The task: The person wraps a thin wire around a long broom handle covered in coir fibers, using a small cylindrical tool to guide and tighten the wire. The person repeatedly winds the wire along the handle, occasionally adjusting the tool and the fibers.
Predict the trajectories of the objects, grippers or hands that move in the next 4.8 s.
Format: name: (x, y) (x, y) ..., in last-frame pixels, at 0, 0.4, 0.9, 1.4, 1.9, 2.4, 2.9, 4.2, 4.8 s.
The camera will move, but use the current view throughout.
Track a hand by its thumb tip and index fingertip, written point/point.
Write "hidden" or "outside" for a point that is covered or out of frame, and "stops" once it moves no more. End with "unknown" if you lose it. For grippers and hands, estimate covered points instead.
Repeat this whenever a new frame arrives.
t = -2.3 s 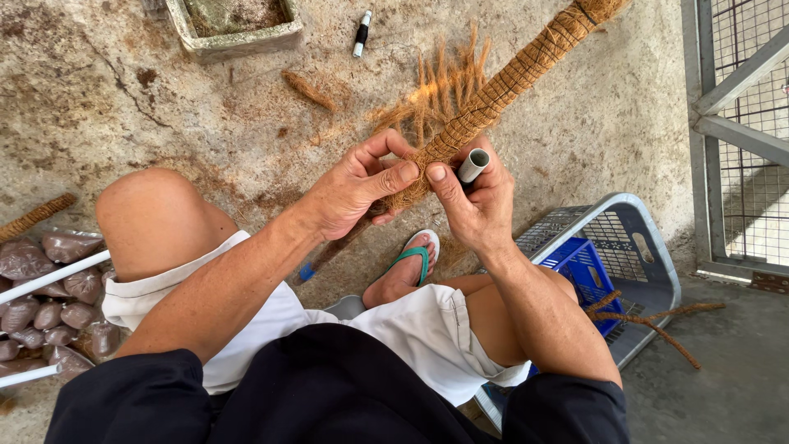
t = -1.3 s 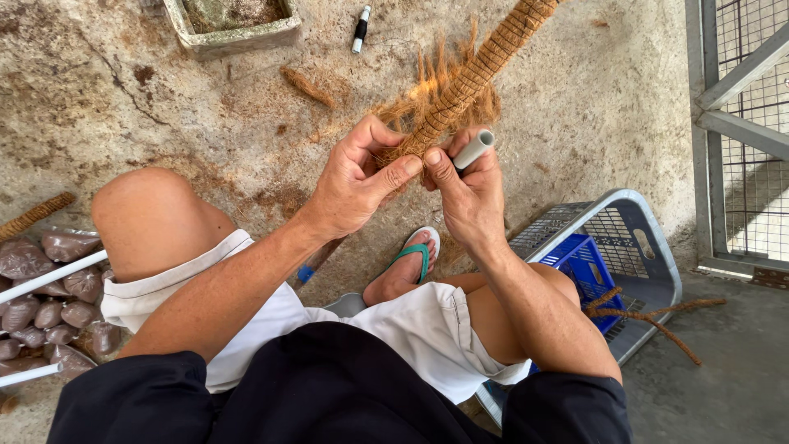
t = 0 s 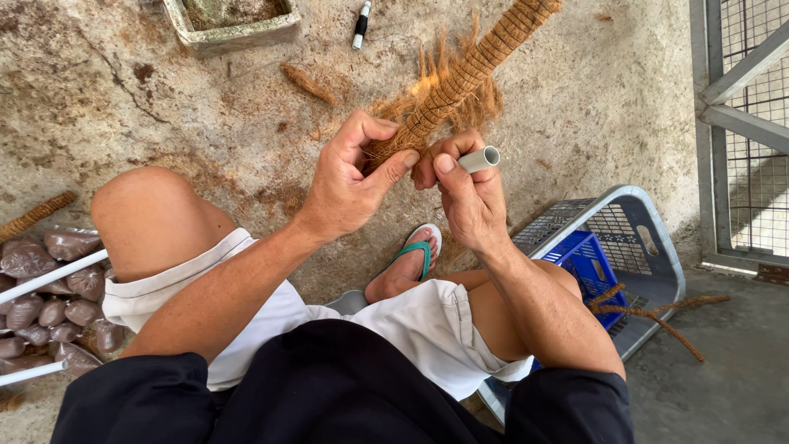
coir-wrapped wooden broom handle: (434, 111) (444, 115) (451, 108) (455, 117) (484, 138) (501, 196) (433, 97) (453, 117) (449, 110)
gray tube spool with black wire: (476, 162) (466, 171) (464, 159) (475, 149) (478, 144) (481, 140) (488, 140) (465, 160) (443, 163)
left hand: (412, 160)/(393, 144) (411, 162)/(393, 142) (408, 157)/(392, 131) (418, 166)/(399, 134) (425, 190)/(410, 163) (441, 226)/(433, 195) (395, 158)/(394, 135) (413, 169)/(398, 143) (403, 159)/(396, 139)
right hand: (445, 161)/(444, 166) (438, 167)/(437, 173) (428, 155)/(441, 166) (437, 153)/(441, 145) (451, 147)/(447, 142) (446, 147)/(452, 141) (449, 149)/(461, 141) (434, 159)/(434, 161) (403, 164)/(422, 150)

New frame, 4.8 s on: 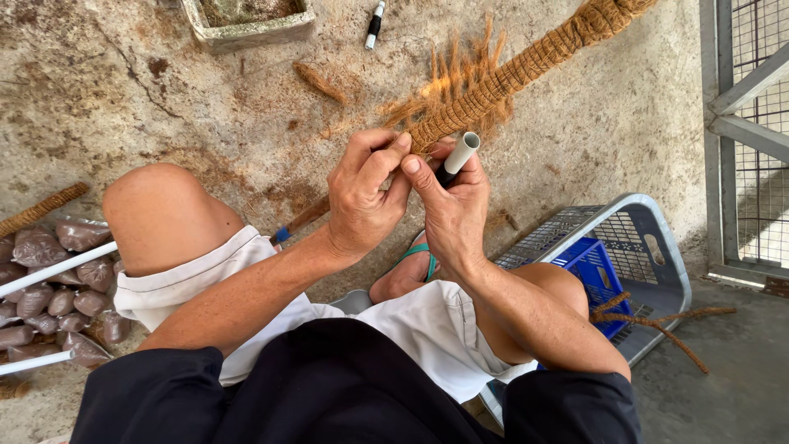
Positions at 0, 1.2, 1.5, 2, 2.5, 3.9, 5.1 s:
coir-wrapped wooden broom handle: (461, 111) (472, 127) (473, 127) (466, 127) (438, 117) (516, 210) (475, 137)
gray tube spool with black wire: (454, 164) (490, 156) (484, 163) (481, 158) (488, 147) (500, 149) (503, 166)
left hand: (414, 159)/(407, 139) (414, 163)/(443, 167) (413, 174)/(441, 186) (416, 184)/(433, 193) (411, 171)/(424, 175) (454, 244)/(428, 219) (431, 191)/(427, 160)
right hand: (414, 164)/(433, 150) (444, 178)/(461, 158) (442, 183)/(459, 162) (464, 177)/(461, 159) (460, 155)/(462, 149) (453, 170)/(466, 154) (461, 173)/(486, 189)

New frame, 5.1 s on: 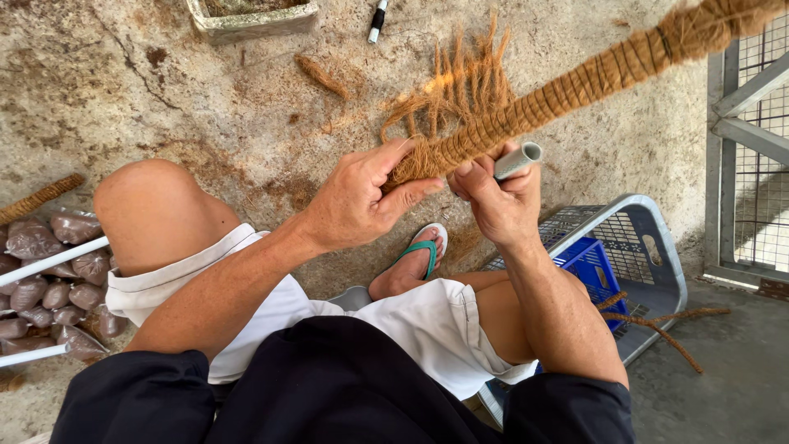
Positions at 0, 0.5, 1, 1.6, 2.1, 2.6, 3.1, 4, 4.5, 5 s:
coir-wrapped wooden broom handle: (483, 133) (452, 116) (513, 228) (514, 233) (459, 120) (442, 111) (481, 127) (458, 198) (457, 198) (460, 188)
gray tube spool with black wire: (509, 164) (499, 168) (506, 156) (509, 153) (503, 155) (464, 193) (432, 212) (448, 191) (436, 184) (437, 164)
left hand: (436, 187)/(433, 155) (427, 166)/(411, 143) (458, 258)/(441, 240) (453, 265)/(440, 246) (422, 183)/(424, 170) (423, 154)/(404, 124) (437, 166)/(419, 126) (419, 197)/(413, 178) (413, 199)/(395, 186) (416, 192)/(396, 173)
right hand: (466, 170)/(490, 186) (452, 162)/(474, 181) (465, 179)/(484, 164) (458, 168)/(487, 161) (454, 155)/(480, 172) (421, 180)/(449, 193) (442, 212)/(443, 202) (438, 206)/(438, 184) (430, 201)/(436, 176) (432, 185)/(442, 157)

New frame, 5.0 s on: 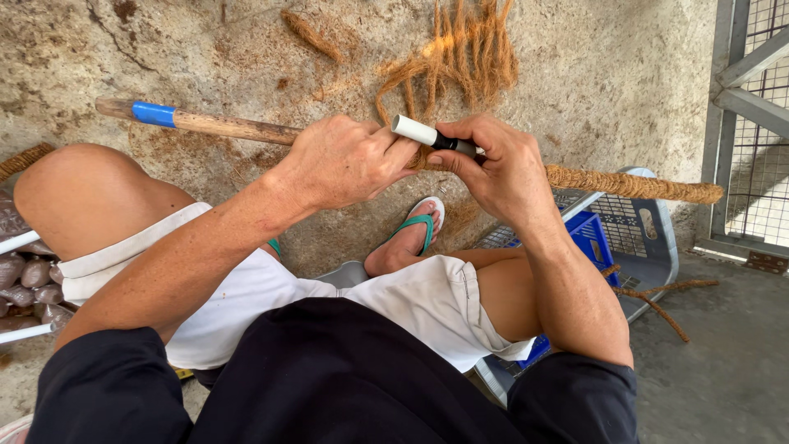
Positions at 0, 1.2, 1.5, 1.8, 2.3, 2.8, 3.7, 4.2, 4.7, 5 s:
coir-wrapped wooden broom handle: (462, 165) (472, 97) (459, 111) (446, 104) (425, 89) (407, 76) (420, 84) (417, 77) (403, 77) (407, 76)
gray tube spool with black wire: (438, 139) (454, 83) (470, 80) (449, 130) (481, 107) (480, 131) (447, 119) (434, 127) (429, 126) (422, 135)
left hand: (415, 170)/(393, 149) (439, 152)/(445, 112) (428, 146)/(429, 160) (415, 134)/(429, 125) (398, 114)/(414, 107) (404, 104)/(416, 82) (422, 123)/(412, 79) (399, 109)/(401, 76) (385, 111)/(398, 103) (395, 114)/(395, 82)
right hand: (432, 162)/(443, 132) (536, 151)/(547, 140) (483, 119)/(459, 70) (469, 109)/(446, 73) (484, 108)/(471, 113) (473, 120)/(460, 150) (451, 115)/(454, 99) (436, 123)/(438, 107) (434, 122)/(428, 103) (424, 137)/(424, 114)

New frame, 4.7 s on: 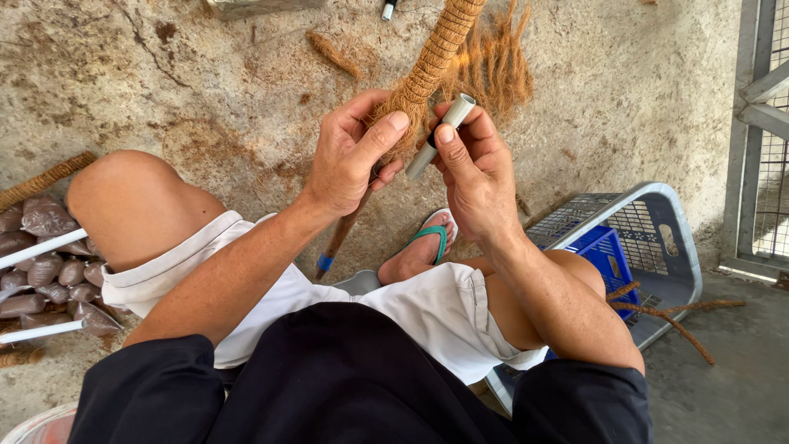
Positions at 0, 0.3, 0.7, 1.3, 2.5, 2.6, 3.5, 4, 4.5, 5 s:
coir-wrapped wooden broom handle: (417, 89) (420, 88) (423, 93) (432, 102) (437, 101) (442, 102) (451, 120) (457, 111) (473, 121) (505, 156)
gray tube spool with black wire: (440, 136) (433, 144) (431, 149) (430, 157) (446, 153) (447, 154) (475, 142) (471, 143) (461, 116) (452, 127)
left hand: (399, 120)/(411, 113) (408, 124)/(408, 94) (414, 131)/(400, 81) (415, 140)/(405, 119) (421, 148)/(407, 114) (422, 149)/(405, 119) (420, 151)/(449, 150) (420, 156)/(441, 133) (422, 168)/(440, 144) (442, 196)/(466, 178)
right hand: (445, 132)/(440, 114) (435, 146)/(436, 124) (435, 151)/(433, 123) (432, 161)/(431, 132) (447, 136)/(439, 130) (444, 134)/(438, 130) (443, 147)/(452, 128) (459, 145)/(454, 137) (463, 127)/(446, 117) (450, 132)/(437, 137)

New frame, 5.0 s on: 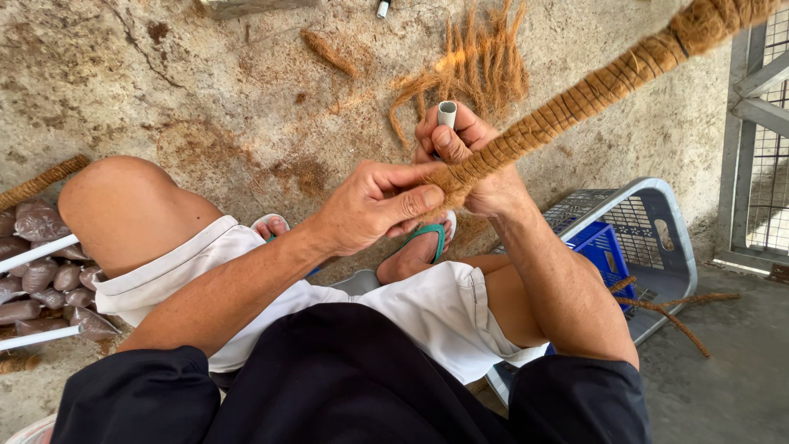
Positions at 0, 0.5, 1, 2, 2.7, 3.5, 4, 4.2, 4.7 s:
coir-wrapped wooden broom handle: (499, 153) (438, 96) (434, 101) (446, 118) (427, 109) (427, 115) (412, 93) (420, 92) (427, 96)
gray tube spool with black wire: (445, 125) (442, 138) (439, 142) (461, 144) (455, 137) (449, 137) (443, 144) stops
left hand: (436, 194)/(460, 176) (411, 146)/(404, 108) (419, 152)/(408, 124) (404, 153)/(418, 144) (398, 143)/(409, 150) (393, 143)/(410, 154) (396, 130)/(403, 121) (404, 137)/(404, 109) (410, 142)/(401, 107)
right hand: (444, 129)/(431, 134) (454, 120)/(444, 114) (439, 132)/(440, 125) (441, 152)/(463, 138) (468, 131)/(454, 114) (451, 124)/(437, 110) (441, 139)/(436, 122) stops

